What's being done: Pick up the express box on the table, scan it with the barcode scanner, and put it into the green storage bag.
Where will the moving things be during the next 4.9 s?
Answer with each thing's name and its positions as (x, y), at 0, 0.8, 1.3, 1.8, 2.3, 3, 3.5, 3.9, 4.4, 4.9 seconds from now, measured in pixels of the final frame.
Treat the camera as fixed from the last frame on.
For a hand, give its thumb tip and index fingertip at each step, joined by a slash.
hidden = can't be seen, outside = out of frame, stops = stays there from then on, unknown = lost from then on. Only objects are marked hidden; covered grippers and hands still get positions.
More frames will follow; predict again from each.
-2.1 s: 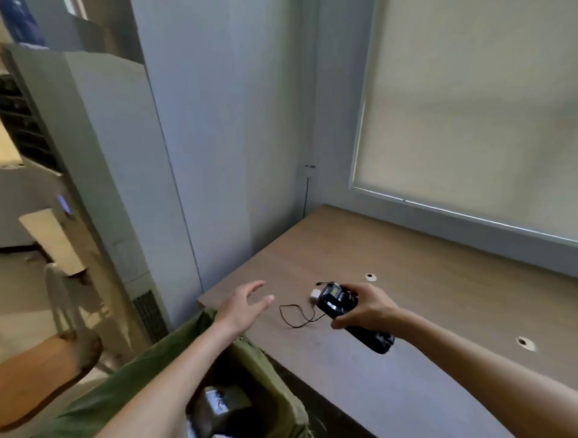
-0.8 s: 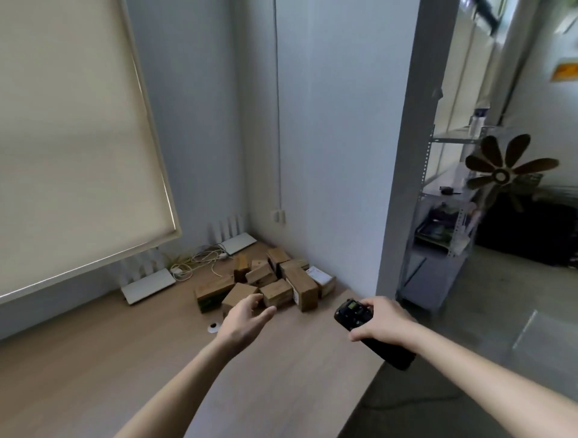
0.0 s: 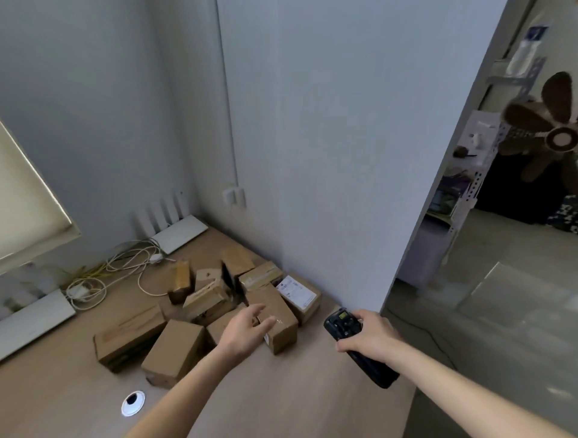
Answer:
black handheld barcode scanner: (360, 348) (331, 306) (333, 298) (351, 294) (351, 383) outside hidden hidden hidden hidden
flat cardboard box with large white label: (298, 297) (298, 297) (303, 289) (310, 267) (252, 349) outside hidden hidden hidden hidden
left hand: (276, 314)/(265, 301) (287, 284)/(284, 282) (289, 280)/(289, 276) (297, 259)/(296, 249) (216, 356)/(220, 333) unknown
right hand: (333, 351)/(341, 321) (315, 304)/(320, 298) (319, 295)/(324, 285) (332, 292)/(336, 272) (328, 426)/(314, 342) outside unknown

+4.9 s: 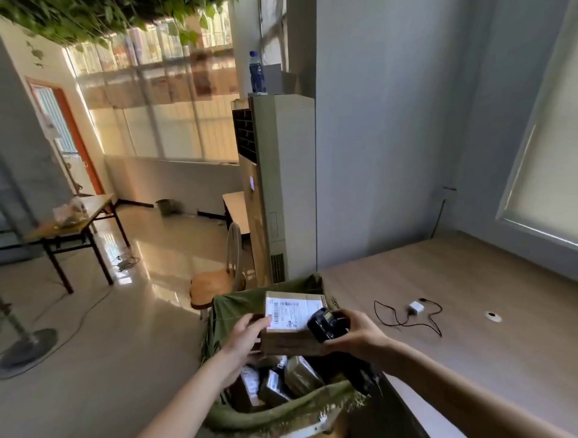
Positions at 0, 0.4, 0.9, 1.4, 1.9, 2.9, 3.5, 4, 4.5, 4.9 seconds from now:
black handheld barcode scanner: (344, 350) (334, 333) (367, 324) (517, 369) hidden hidden hidden hidden hidden hidden
flat cardboard box with large white label: (293, 322) (295, 329) (316, 352) stops
left hand: (270, 317)/(266, 319) (284, 317)/(276, 320) (305, 293)/(304, 289) (412, 286)/(411, 280) outside unknown
right hand: (322, 356)/(327, 322) (317, 335)/(321, 318) (347, 324)/(355, 304) (478, 359)/(501, 329) unknown

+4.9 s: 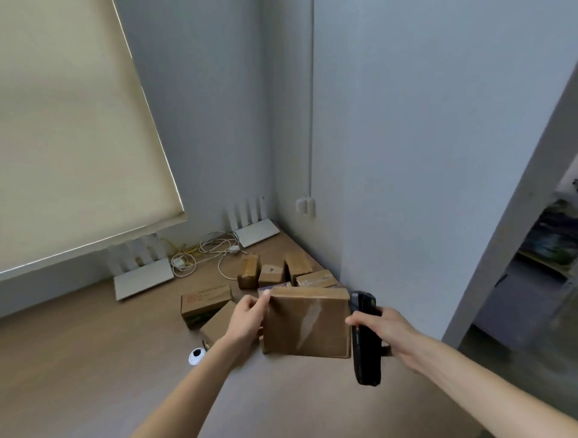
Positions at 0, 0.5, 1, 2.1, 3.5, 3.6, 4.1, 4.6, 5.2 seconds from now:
black handheld barcode scanner: (366, 338) (362, 363) (387, 377) (343, 375) hidden hidden hidden hidden hidden
taped cardboard box with numbered label: (306, 322) (280, 330) (281, 318) (192, 398) hidden hidden hidden hidden hidden
left hand: (269, 290)/(269, 306) (224, 306)/(229, 323) (225, 320)/(228, 303) (114, 407)/(116, 370) unknown
right hand: (344, 324)/(352, 321) (337, 361)/(333, 332) (362, 394)/(355, 353) (315, 427)/(281, 322) unknown

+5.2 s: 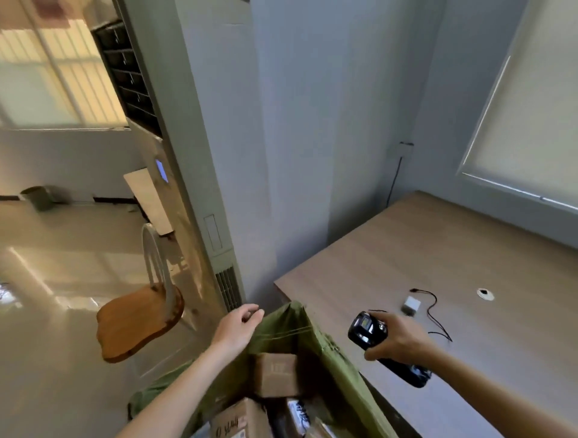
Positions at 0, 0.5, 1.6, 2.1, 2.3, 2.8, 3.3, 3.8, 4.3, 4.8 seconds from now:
black handheld barcode scanner: (388, 349) outside hidden hidden hidden hidden hidden hidden hidden hidden
left hand: (261, 310)/(259, 307) (548, 321)/(526, 314) unknown
right hand: (363, 357)/(362, 316) outside unknown

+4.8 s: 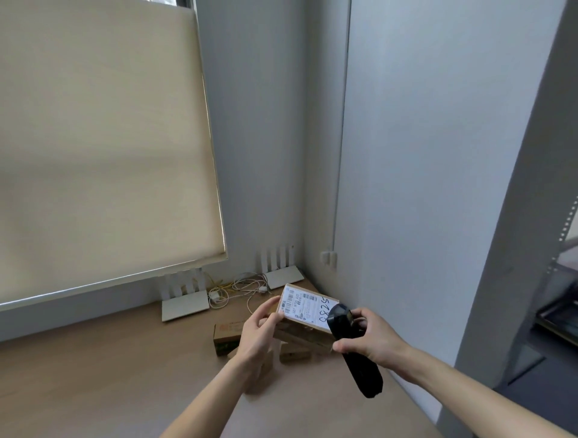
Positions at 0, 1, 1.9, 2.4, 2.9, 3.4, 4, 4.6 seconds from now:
black handheld barcode scanner: (355, 350) (360, 350) (321, 383) outside hidden hidden hidden hidden
small printed cardboard box with numbered label: (306, 318) (283, 335) (232, 387) outside hidden hidden hidden hidden
left hand: (283, 316)/(282, 297) (263, 330)/(265, 311) (203, 390)/(207, 359) outside unknown
right hand: (336, 353)/(343, 324) (344, 366)/(342, 335) (294, 413)/(287, 352) outside unknown

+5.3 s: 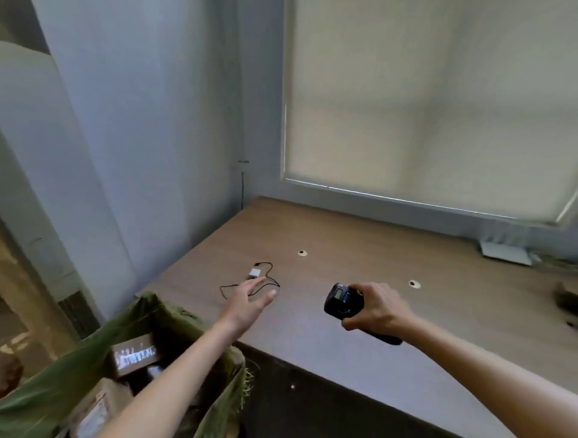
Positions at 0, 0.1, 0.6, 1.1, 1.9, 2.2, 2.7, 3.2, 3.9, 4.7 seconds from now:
black handheld barcode scanner: (361, 313) (418, 317) outside outside outside outside outside outside outside outside
left hand: (276, 291)/(267, 277) (323, 285)/(314, 272) outside outside outside outside outside outside outside outside
right hand: (344, 325)/(349, 306) (398, 325)/(403, 308) outside outside outside outside outside outside outside outside

